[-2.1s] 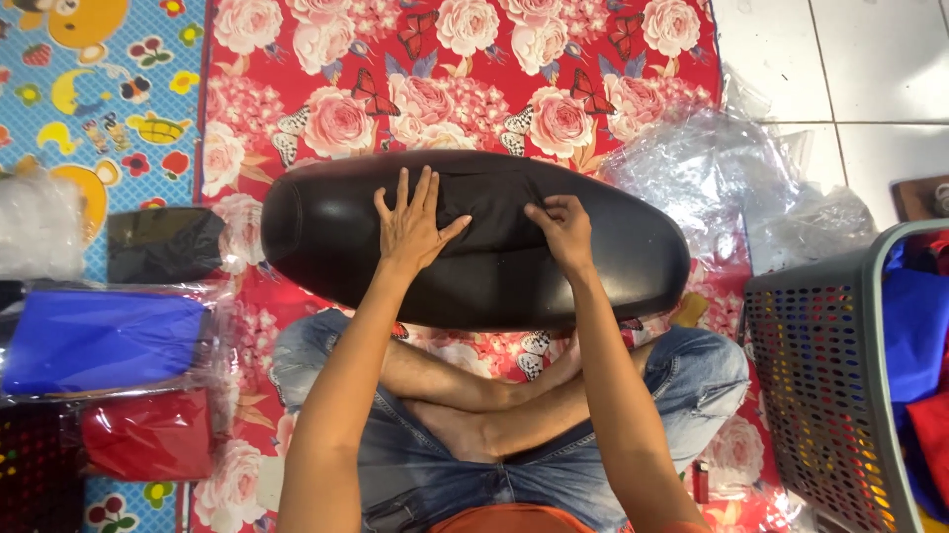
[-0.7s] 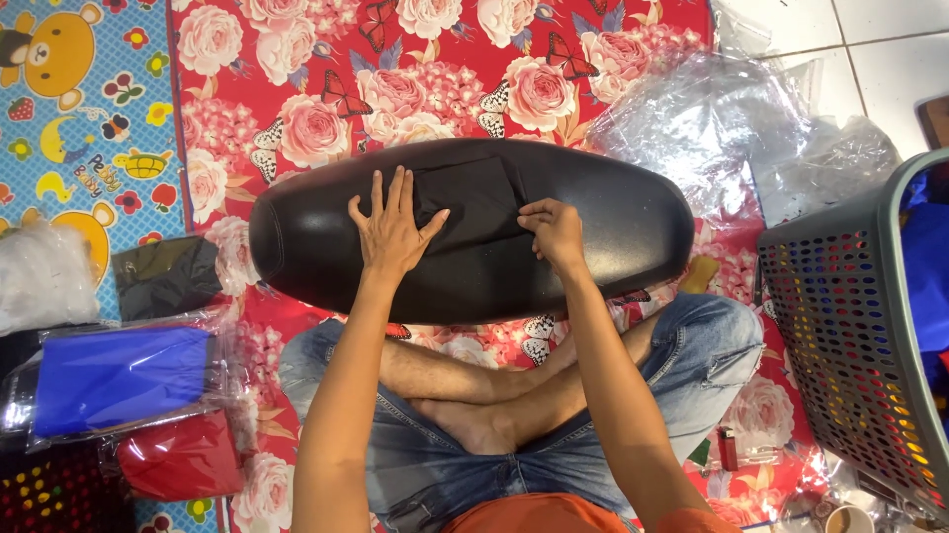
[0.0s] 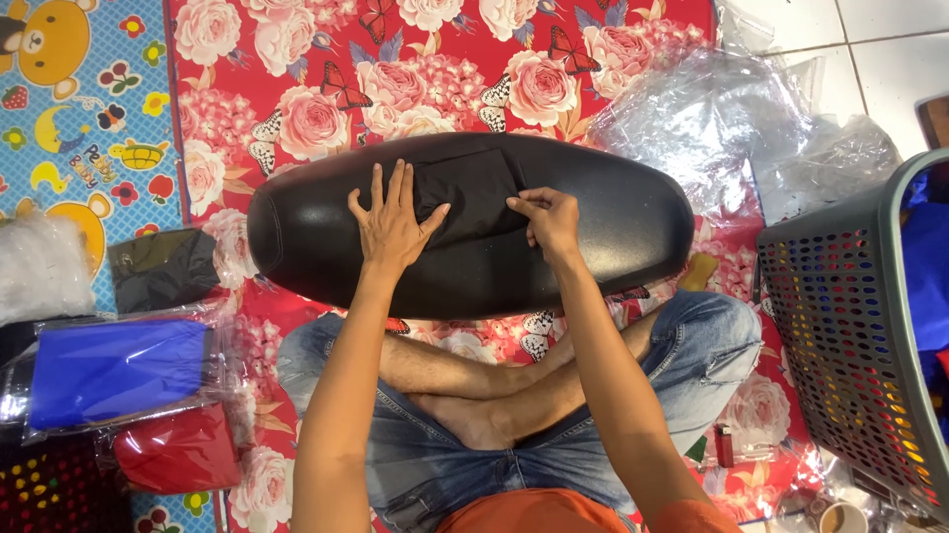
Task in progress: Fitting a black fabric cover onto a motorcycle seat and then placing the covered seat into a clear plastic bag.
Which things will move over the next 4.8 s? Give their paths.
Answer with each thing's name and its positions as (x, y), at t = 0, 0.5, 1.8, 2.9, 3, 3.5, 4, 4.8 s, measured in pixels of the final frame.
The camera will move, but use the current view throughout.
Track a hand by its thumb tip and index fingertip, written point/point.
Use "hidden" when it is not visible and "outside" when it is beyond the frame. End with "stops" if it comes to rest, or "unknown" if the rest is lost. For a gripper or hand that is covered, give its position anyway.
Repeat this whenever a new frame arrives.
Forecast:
folded black fabric cover: (466, 195) (467, 200) (464, 204) (452, 197) (453, 192) (491, 195) (476, 242) (492, 271)
left hand: (447, 207)/(409, 169) (448, 206)/(411, 170) (440, 200)/(411, 171) (411, 203)/(390, 180) (411, 206)/(391, 183) (514, 262)/(522, 259) (423, 261)/(401, 247) (425, 238)/(420, 265)
right hand: (512, 202)/(523, 199) (517, 206)/(521, 201) (467, 189)/(474, 155) (486, 174)/(507, 141) (502, 169)/(521, 157) (524, 235)/(490, 249) (509, 270)/(498, 269) (537, 279)/(530, 271)

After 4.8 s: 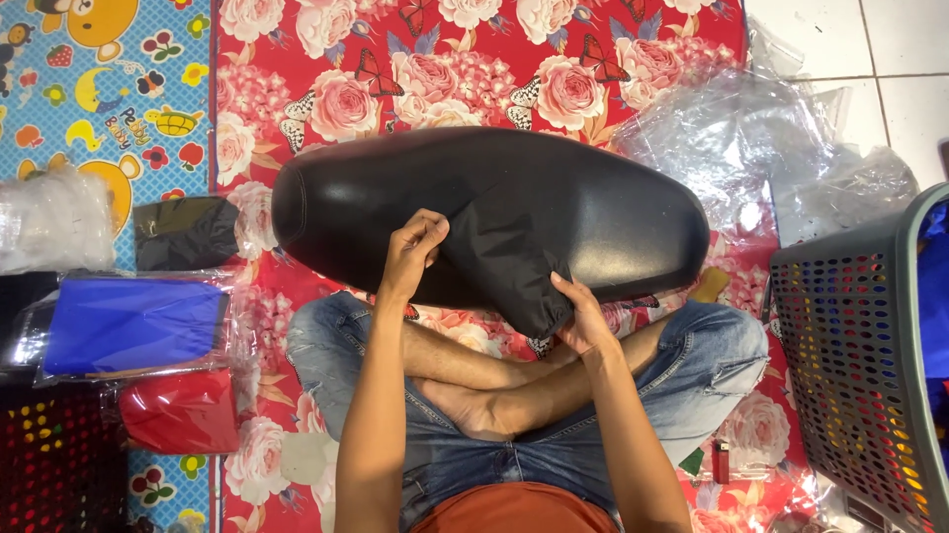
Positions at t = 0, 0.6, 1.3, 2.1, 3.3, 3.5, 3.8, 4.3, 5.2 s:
folded black fabric cover: (509, 262) (508, 249) (513, 243) (511, 241) (527, 264) (528, 271) (525, 266) (522, 256) (519, 254)
left hand: (447, 222)/(440, 249) (455, 231)/(453, 232) (455, 220)/(453, 228) (449, 235)/(447, 225) (467, 236)/(473, 246) (477, 248)/(477, 246) (461, 223)/(469, 228) (461, 230)/(454, 238) (451, 248)/(450, 244)
right hand: (552, 275)/(544, 268) (554, 265)/(552, 256) (540, 268)/(563, 266) (545, 270)/(558, 269) (571, 281)/(571, 267) (570, 284)/(571, 268) (564, 279)/(573, 257) (557, 273)/(572, 252) (548, 274)/(566, 265)

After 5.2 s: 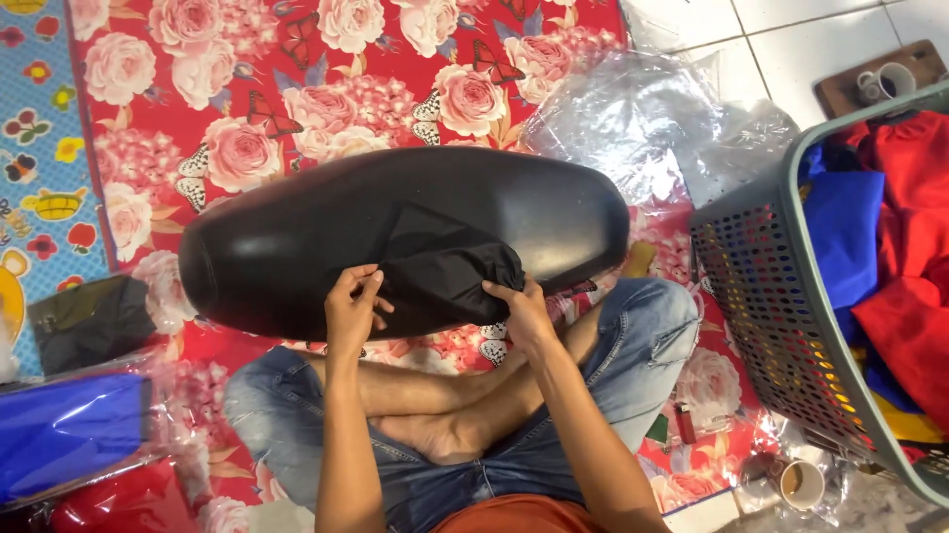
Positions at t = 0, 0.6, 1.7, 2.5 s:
folded black fabric cover: (448, 265) (445, 260) (423, 255) (409, 222)
left hand: (376, 274)/(375, 270) (386, 266)/(386, 269) (432, 288)/(422, 287) (393, 270)/(394, 285)
right hand: (480, 279)/(499, 265) (492, 251)/(517, 267) (462, 278)/(462, 283) (433, 258)/(439, 279)

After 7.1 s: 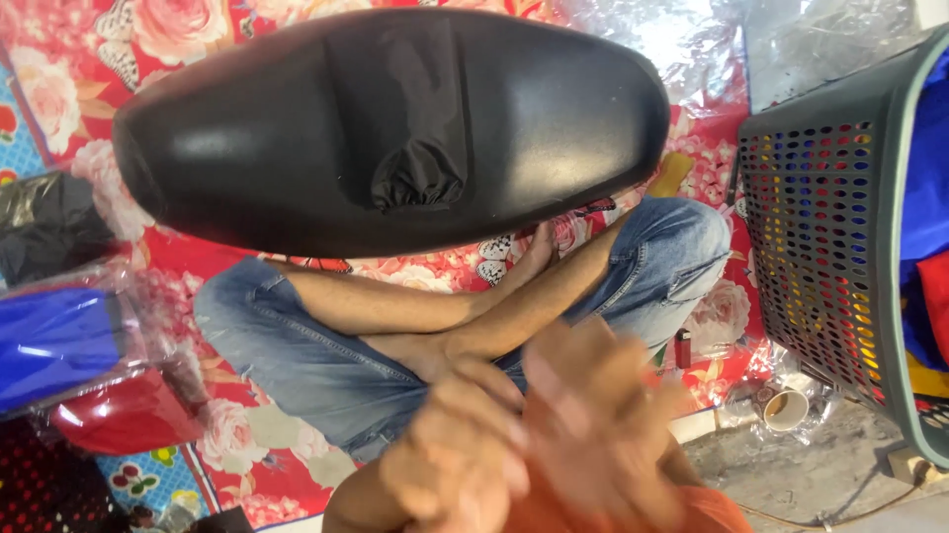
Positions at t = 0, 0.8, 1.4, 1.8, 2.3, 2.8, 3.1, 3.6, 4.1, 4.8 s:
clear plastic bag: hidden hidden outside outside (526, 178) (362, 296) (346, 347) (308, 327) (242, 197) (257, 172)
left hand: outside/(518, 513) (277, 329)/(210, 349) (277, 327)/(207, 345) (286, 325)/(216, 347) (488, 313)/(413, 253) (380, 342)/(360, 299) (307, 372)/(301, 302) (221, 311)/(274, 250) (156, 155)/(183, 115) (164, 124)/(133, 87)
right hand: (613, 422)/(619, 395) (615, 50)/(641, 30) (636, 34)/(631, 32) (659, 1)/outside (456, 227)/(446, 210) (329, 324)/(317, 244) (408, 367)/(379, 308) (343, 347)/(328, 291) (279, 233)/(288, 168) (314, 148)/(283, 91)

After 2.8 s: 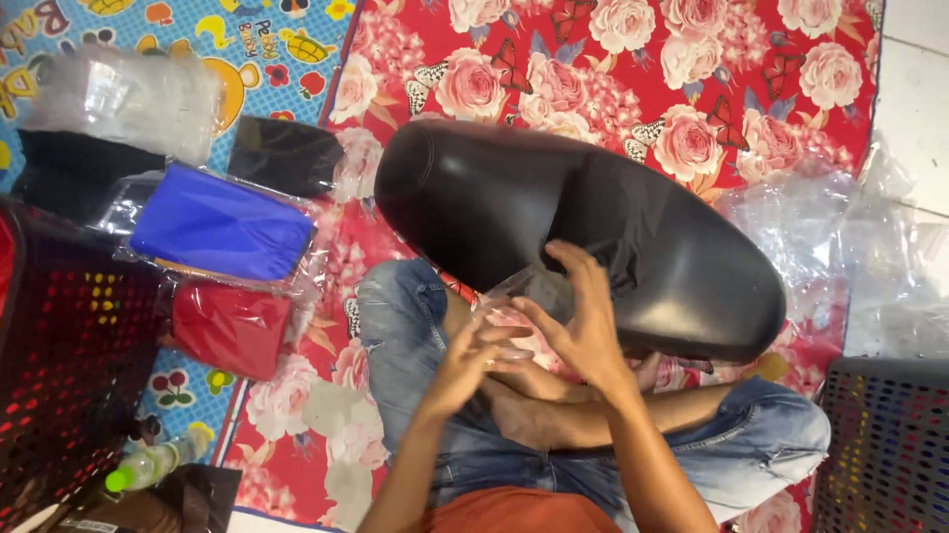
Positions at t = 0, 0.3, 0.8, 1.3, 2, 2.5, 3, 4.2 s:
clear plastic bag: (526, 303) (488, 337) (473, 307) (475, 193) (482, 183) (474, 162) (474, 155) (459, 194)
left hand: (499, 350)/(496, 308) (450, 338)/(471, 283) (449, 253)/(497, 234) (453, 131)/(471, 117) (441, 115)/(434, 83) (464, 153)/(421, 125) (512, 216)/(510, 210) (432, 244)/(439, 245)
right hand: (517, 307)/(549, 245) (534, 379)/(521, 322) (475, 337)/(478, 288) (485, 225)/(511, 187) (537, 184)/(548, 139) (523, 197)/(553, 165) (535, 179)/(551, 164) (510, 173)/(541, 152)

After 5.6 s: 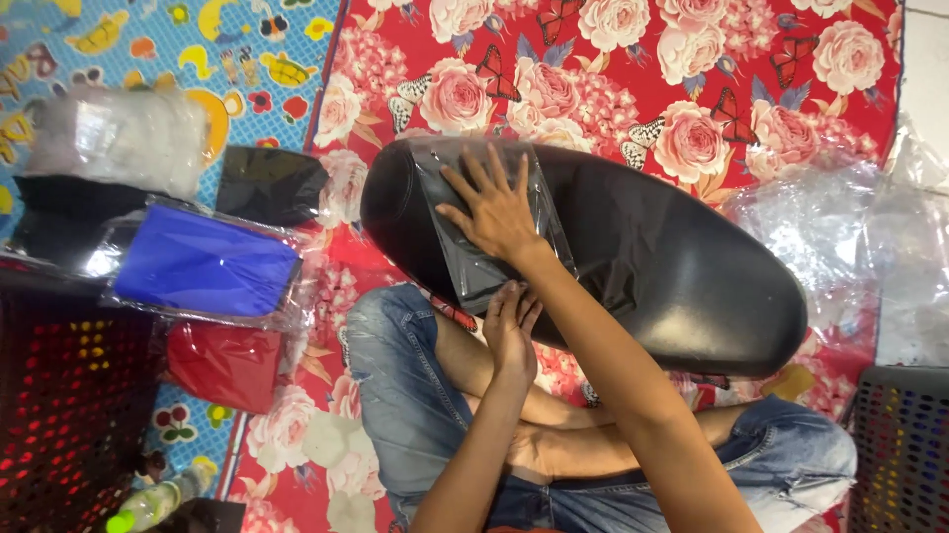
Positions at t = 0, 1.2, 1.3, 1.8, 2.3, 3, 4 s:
folded black fabric cover: (611, 240) (611, 240) (611, 240) (642, 260) (683, 304) (608, 386) (605, 376)
left hand: (513, 283)/(513, 284) (562, 309)/(547, 301) (571, 299)/(545, 294) (608, 297)/(591, 293) (619, 345)/(612, 344) (549, 385)/(560, 361) (510, 301)/(532, 268)
right hand: (439, 203)/(445, 167) (646, 295)/(669, 294) (638, 289)/(659, 287) (651, 306)/(657, 301) (680, 332)/(677, 333) (640, 423)/(635, 395) (639, 430)/(637, 417)

